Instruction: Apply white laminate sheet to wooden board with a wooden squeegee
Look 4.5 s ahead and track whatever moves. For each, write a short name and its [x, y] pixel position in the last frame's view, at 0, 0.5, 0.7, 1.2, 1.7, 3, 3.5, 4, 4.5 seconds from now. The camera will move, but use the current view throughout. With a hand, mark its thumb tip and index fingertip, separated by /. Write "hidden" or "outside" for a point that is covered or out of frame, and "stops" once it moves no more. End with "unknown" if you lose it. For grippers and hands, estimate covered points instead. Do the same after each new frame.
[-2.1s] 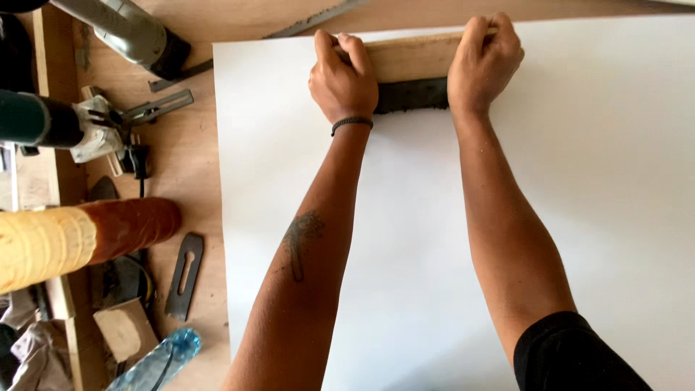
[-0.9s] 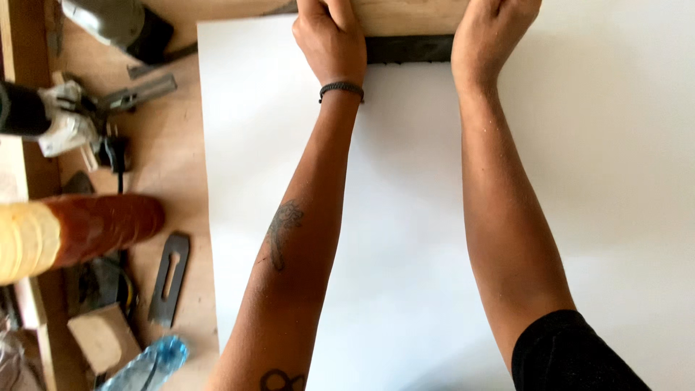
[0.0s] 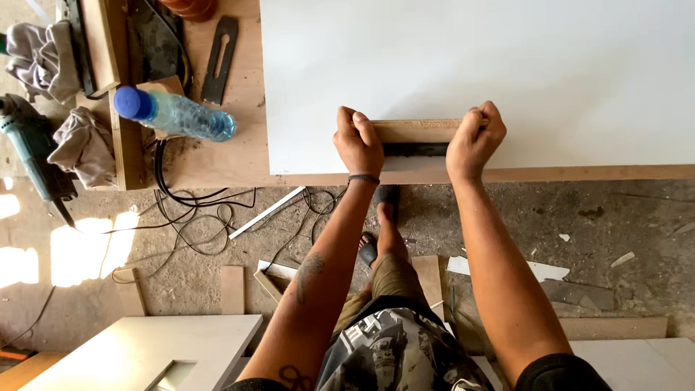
wooden squeegee with black rubber edge: [415, 137] [414, 154] [409, 154] [394, 121] outside outside outside outside [394, 124]
white laminated board: [478, 81] [478, 81] [478, 81] [478, 81] [478, 81] [478, 81] [418, 86] [491, 72] [491, 72]
left hand: [355, 116]/[361, 123] [357, 135]/[362, 142] [358, 125]/[358, 136] [349, 87]/[345, 99] outside outside outside outside [329, 120]/[320, 120]
right hand: [474, 112]/[471, 131] [469, 131]/[463, 146] [457, 124]/[449, 138] [439, 84]/[436, 98] outside outside outside outside [364, 93]/[375, 109]

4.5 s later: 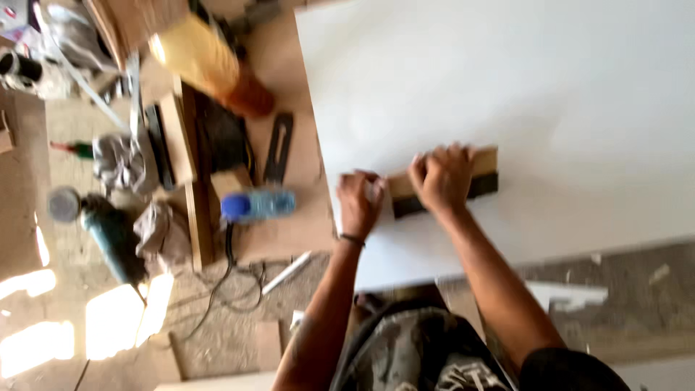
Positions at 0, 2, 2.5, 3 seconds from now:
wooden squeegee with black rubber edge: [443, 181] outside outside hidden
right hand: [414, 158]/[424, 170] outside outside unknown

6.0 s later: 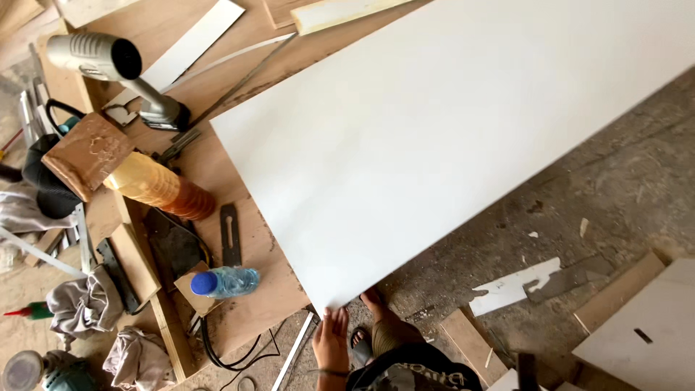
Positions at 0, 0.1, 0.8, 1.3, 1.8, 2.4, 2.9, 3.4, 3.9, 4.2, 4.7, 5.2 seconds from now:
wooden squeegee with black rubber edge: hidden [518, 377] [483, 298] [348, 292] [330, 284] [373, 260] [486, 189] [562, 125] [646, 70] outside outside outside
left hand: [327, 316]/[334, 309] [325, 307]/[336, 303] [313, 327]/[321, 330] [329, 242]/[324, 231] [327, 236]/[324, 235] [372, 236]/[358, 220] [488, 166]/[467, 154] [570, 105]/[545, 99] [648, 52]/[622, 48] outside outside outside

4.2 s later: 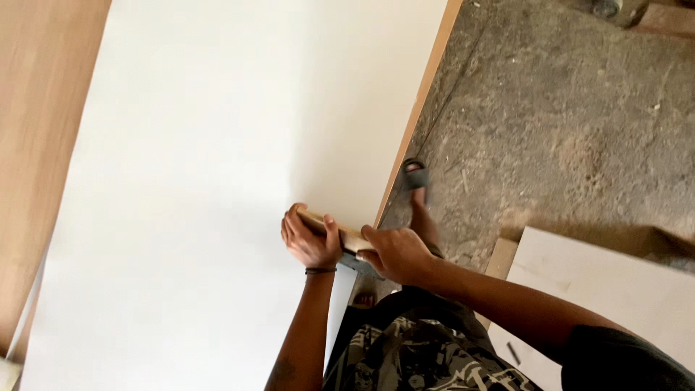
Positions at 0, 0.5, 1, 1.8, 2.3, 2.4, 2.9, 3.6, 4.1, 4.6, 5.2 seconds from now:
wooden squeegee with black rubber edge: [342, 240] [422, 15] outside [314, 335] [277, 377] [270, 369] [146, 347] [29, 331] [192, 357] [309, 363] [247, 334]
left hand: [329, 218]/[305, 206] outside outside [287, 383]/[295, 366] outside outside [109, 389]/[120, 387] outside outside/[166, 389] outside [211, 369]/[219, 368]
right hand: [364, 253]/[368, 241] [440, 27]/[443, 25] outside [302, 319]/[304, 294] [269, 340]/[277, 344] [264, 330]/[273, 336] [133, 307]/[146, 305] [5, 295]/[16, 295] [175, 314]/[193, 307] [289, 323]/[305, 319] [241, 286]/[251, 292]

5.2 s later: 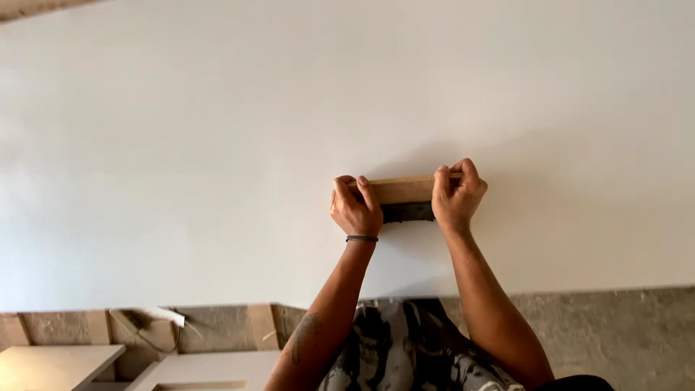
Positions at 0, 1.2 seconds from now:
wooden squeegee with black rubber edge: [405, 198] outside
left hand: [361, 179]/[355, 183] outside
right hand: [446, 167]/[446, 181] outside

